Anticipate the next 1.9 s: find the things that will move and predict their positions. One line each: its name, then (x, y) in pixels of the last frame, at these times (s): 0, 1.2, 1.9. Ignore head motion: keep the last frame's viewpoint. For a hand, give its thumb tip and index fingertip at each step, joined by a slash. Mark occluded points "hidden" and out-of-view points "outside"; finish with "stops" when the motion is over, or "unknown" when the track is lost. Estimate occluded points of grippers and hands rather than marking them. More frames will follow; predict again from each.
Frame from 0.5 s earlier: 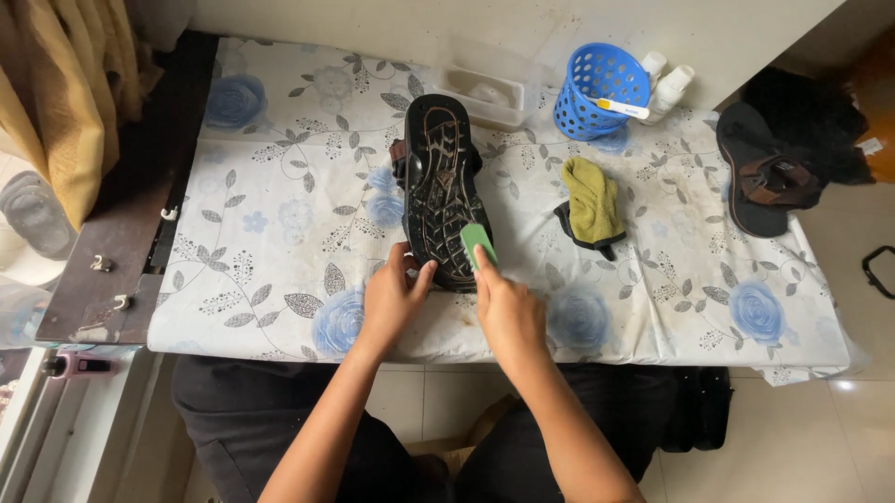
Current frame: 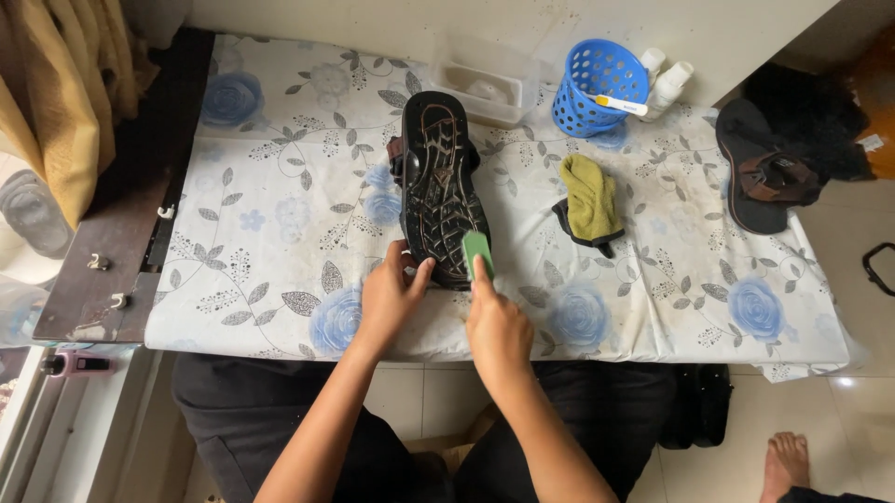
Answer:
green scrub brush: (477, 254) (495, 234) (475, 270)
right hand: (477, 291)/(476, 260) (494, 267)/(498, 236) (474, 309)/(476, 274)

